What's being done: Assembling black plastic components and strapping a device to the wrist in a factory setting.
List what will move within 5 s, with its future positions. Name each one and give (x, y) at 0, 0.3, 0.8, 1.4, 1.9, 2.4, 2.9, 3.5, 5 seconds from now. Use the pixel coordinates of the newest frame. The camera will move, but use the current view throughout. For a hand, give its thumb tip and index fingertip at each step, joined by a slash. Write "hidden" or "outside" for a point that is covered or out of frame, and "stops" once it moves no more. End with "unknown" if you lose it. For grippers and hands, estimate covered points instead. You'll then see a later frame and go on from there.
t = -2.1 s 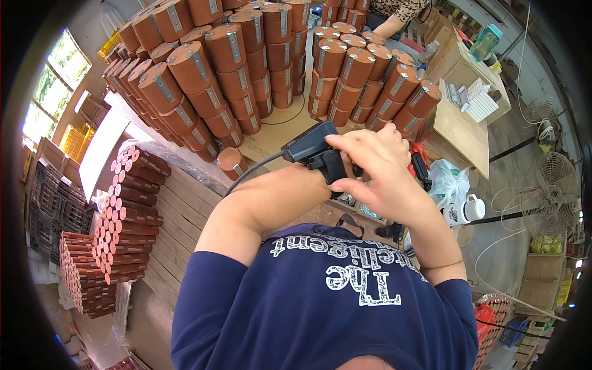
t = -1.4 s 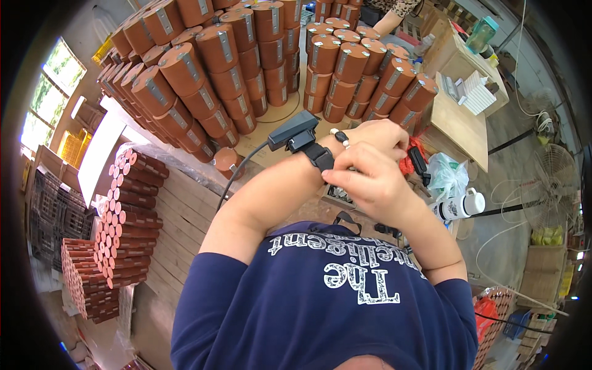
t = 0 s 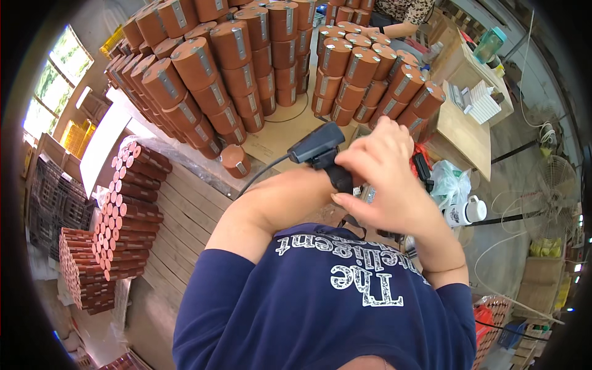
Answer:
left hand: (390, 160)/(391, 156) (408, 212)/(411, 207) unknown
right hand: (353, 187)/(352, 156) (355, 190)/(338, 141) (300, 163)/(288, 131) (239, 241)/(156, 182) (224, 186)/(219, 143) (235, 182)/(230, 149) (274, 178)/(258, 157) (311, 170)/(322, 152) (333, 194)/(336, 191)

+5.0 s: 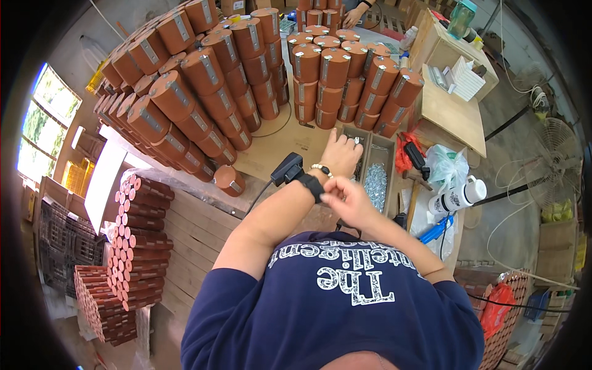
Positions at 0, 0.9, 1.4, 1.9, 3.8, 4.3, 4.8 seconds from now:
black wrist camera with strap: (400, 221) (400, 221) (400, 221) (400, 221) (400, 221) (393, 225) (412, 222)
left hand: (353, 159)/(356, 151) (321, 76)/(328, 77) (324, 99)/(326, 98) (342, 123)/(342, 121) (286, 195)/(291, 170) (305, 227)/(310, 213) (322, 216)/(327, 202)
right hand: (323, 197)/(326, 193) (308, 184)/(313, 163) (304, 188)/(310, 167) (301, 196)/(310, 178) (391, 223)/(393, 215) (390, 232)/(406, 220) (409, 231)/(413, 221)

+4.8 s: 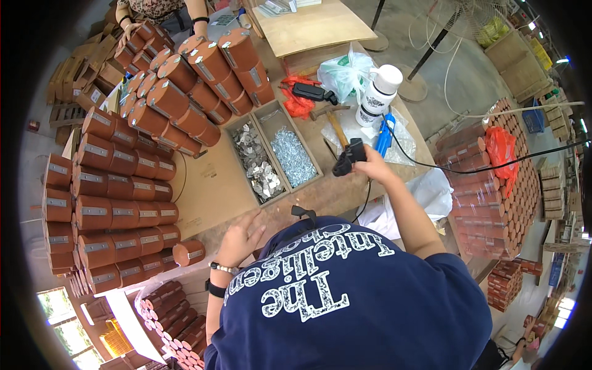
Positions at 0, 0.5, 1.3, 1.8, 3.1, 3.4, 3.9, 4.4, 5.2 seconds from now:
black wrist camera with strap: (350, 156) (547, 211) (250, 179) (253, 178) (260, 188) (265, 191) (270, 188) (270, 191) (264, 177)
left hand: (262, 230)/(257, 213) (272, 218)/(271, 198) (263, 214)/(243, 173) (258, 204)/(244, 188) (263, 216)/(251, 198) (259, 222)/(251, 192) (258, 206)/(262, 188) (262, 202)/(265, 190) (251, 218)/(250, 185)
right hand: (355, 165)/(353, 152) (546, 192)/(532, 184) (271, 180)/(258, 159) (270, 181)/(264, 156) (285, 187)/(265, 169) (293, 190)/(264, 163) (291, 190)/(266, 163) (289, 192)/(267, 166) (296, 173)/(269, 165)

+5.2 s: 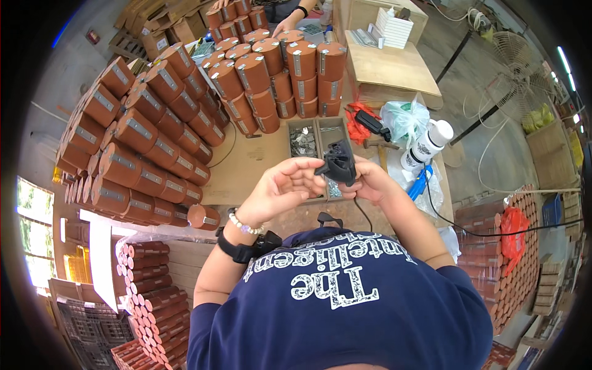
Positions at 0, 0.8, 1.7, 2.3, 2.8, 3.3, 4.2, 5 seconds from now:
black wrist camera with strap: (339, 164) (342, 144) (331, 155) (323, 162) (343, 153) (347, 159) (393, 162) (377, 168)
left hand: (312, 193)/(322, 166) (354, 147)/(345, 140) (374, 176)/(389, 157) (377, 173)/(375, 165) (389, 175)/(398, 163) (396, 174)/(401, 163) (393, 170)/(400, 157) (381, 168)/(383, 152)
right hand: (353, 177)/(333, 162) (370, 178)/(369, 171) (335, 160)/(335, 149) (331, 144)/(333, 134) (348, 106)/(356, 103) (351, 103)/(354, 96) (346, 85)/(347, 84) (338, 117)/(338, 114)

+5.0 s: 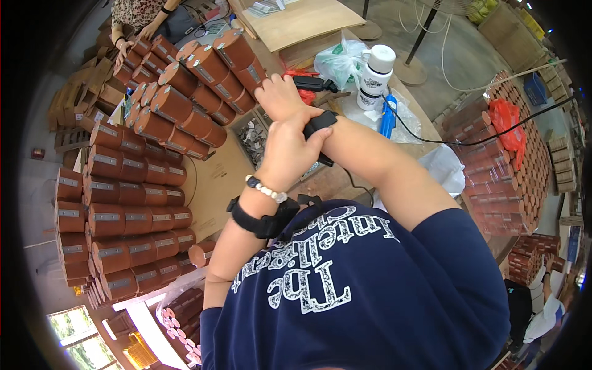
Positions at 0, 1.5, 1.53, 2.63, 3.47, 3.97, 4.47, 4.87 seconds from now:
black wrist camera with strap: (320, 132) (333, 153) (330, 153) hidden hidden hidden hidden hidden
left hand: (325, 131)/(319, 113) (345, 178)/(328, 131) (344, 173)/(329, 130) (315, 164)/(313, 143) (307, 178)/(295, 147) (254, 267)/(247, 265) (271, 267)/(267, 261) (274, 236)/(271, 223)
right hand: (266, 99)/(265, 96) (271, 46)/(267, 42) (267, 50)/(264, 45) (266, 117)/(261, 113) (268, 136)/(265, 131) (391, 231)/(388, 229) (380, 227)/(380, 224) (388, 243)/(389, 241)

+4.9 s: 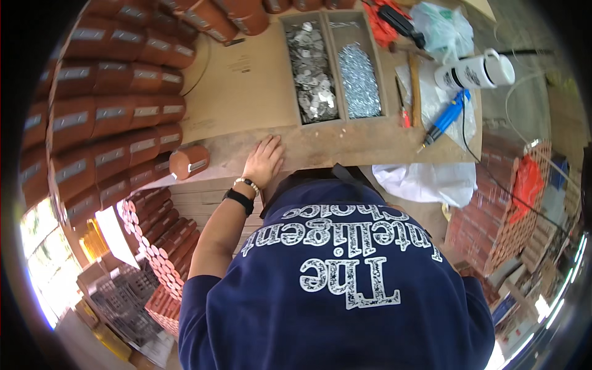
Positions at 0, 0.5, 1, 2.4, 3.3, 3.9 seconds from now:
red plastic stool: hidden (341, 235) (324, 237) (345, 231) (356, 221) (364, 214)
left hand: (279, 160)/(281, 144) (273, 168)/(287, 150) (264, 166)/(277, 147) (278, 179)/(292, 168) (270, 187)/(280, 180) (276, 169)/(291, 164)
right hand: (381, 211)/(382, 208) (322, 256)/(324, 252) (306, 239)/(309, 236) (321, 220)/(323, 219) (370, 216)/(371, 217) (362, 224)/(365, 225)

